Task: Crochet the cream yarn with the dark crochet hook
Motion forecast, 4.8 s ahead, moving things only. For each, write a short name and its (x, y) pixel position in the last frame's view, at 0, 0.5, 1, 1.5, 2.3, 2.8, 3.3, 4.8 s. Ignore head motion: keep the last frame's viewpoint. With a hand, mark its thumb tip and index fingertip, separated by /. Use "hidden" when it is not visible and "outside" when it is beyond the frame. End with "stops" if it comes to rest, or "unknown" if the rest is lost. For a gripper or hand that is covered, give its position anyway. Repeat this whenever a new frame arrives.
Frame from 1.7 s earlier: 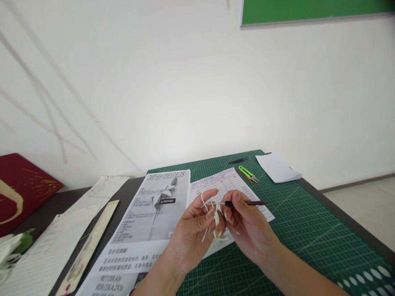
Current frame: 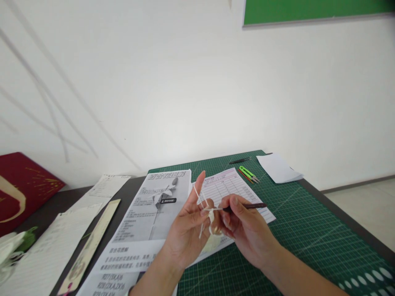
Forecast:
dark crochet hook: (243, 206) (244, 205) (250, 201) (251, 200) (231, 202) (236, 206) (243, 205) (247, 205)
cream yarn crochet piece: (211, 216) (213, 215) (205, 208) (205, 209) (209, 207) (211, 205) stops
left hand: (210, 213)/(204, 176) (211, 209)/(205, 175) (204, 203)/(200, 176) (203, 201)/(202, 178) (212, 206)/(215, 191) (205, 200)/(202, 181) (204, 199)/(200, 179) (200, 198)/(197, 177)
right hand: (233, 197)/(224, 209) (234, 194)/(225, 203) (230, 192)/(227, 206) (233, 192)/(230, 219) (213, 205)/(214, 209) (218, 205)/(216, 207) (223, 198)/(217, 202) (221, 204)/(217, 204)

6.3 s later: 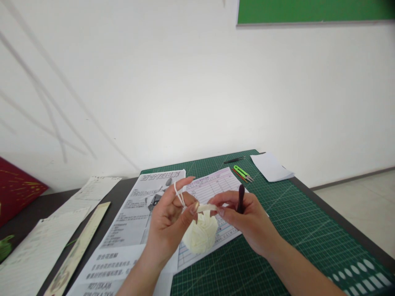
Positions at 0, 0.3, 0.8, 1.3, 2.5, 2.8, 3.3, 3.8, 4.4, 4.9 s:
dark crochet hook: (241, 204) (240, 204) (240, 205) (240, 207) (241, 204) (242, 204) (238, 200) (228, 201) (226, 198) (231, 195)
left hand: (197, 205)/(192, 179) (198, 207)/(194, 180) (195, 203)/(192, 177) (196, 202)/(190, 174) (199, 200)/(196, 184) (200, 200)/(197, 185) (193, 195)/(192, 182) (188, 193)/(187, 179) (135, 176)/(126, 166) (92, 178)/(99, 182)
right hand: (216, 210)/(211, 206) (214, 211)/(213, 209) (216, 213)/(212, 201) (215, 215)/(212, 209) (215, 212)/(211, 207) (212, 213)/(211, 209) (214, 205)/(211, 201) (212, 203)/(212, 211) (211, 201)/(216, 212) (216, 202)/(219, 207)

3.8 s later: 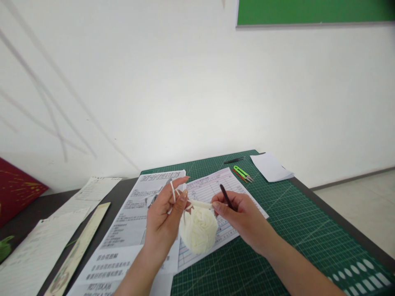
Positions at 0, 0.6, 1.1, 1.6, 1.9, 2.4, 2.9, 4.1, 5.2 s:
dark crochet hook: (228, 201) (226, 198) (231, 195) (225, 191) (212, 186) (215, 189) (215, 191) (217, 193) (217, 194)
cream yarn crochet piece: (201, 205) (204, 205) (209, 204) (208, 203) (193, 201) (194, 206) (197, 205) (201, 209) (202, 214)
left hand: (188, 193)/(187, 179) (135, 176)/(126, 166) (92, 178)/(99, 182) (177, 192)/(174, 204) (194, 210)/(201, 203) (184, 208)/(187, 215) (188, 207)/(194, 208) (141, 176)/(141, 183) unknown
right hand: (212, 203)/(212, 211) (211, 201)/(216, 212) (216, 202)/(219, 207) (210, 200)/(211, 204) (197, 198)/(199, 202) (200, 201)/(203, 206) (202, 204)/(204, 207) (204, 207)/(206, 211) (204, 211)/(207, 214)

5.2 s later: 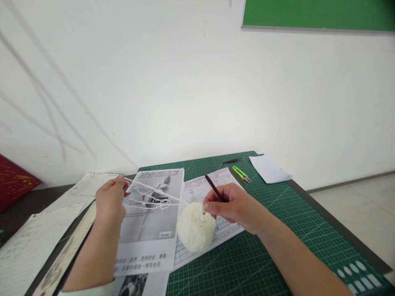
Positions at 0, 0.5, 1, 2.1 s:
dark crochet hook: (217, 192) (217, 193) (225, 184) (225, 190)
cream yarn crochet piece: (201, 211) (202, 212) (208, 202) (208, 213)
right hand: (204, 209)/(207, 212) (203, 210)/(206, 213) (211, 197)/(214, 200) (209, 205)/(214, 208)

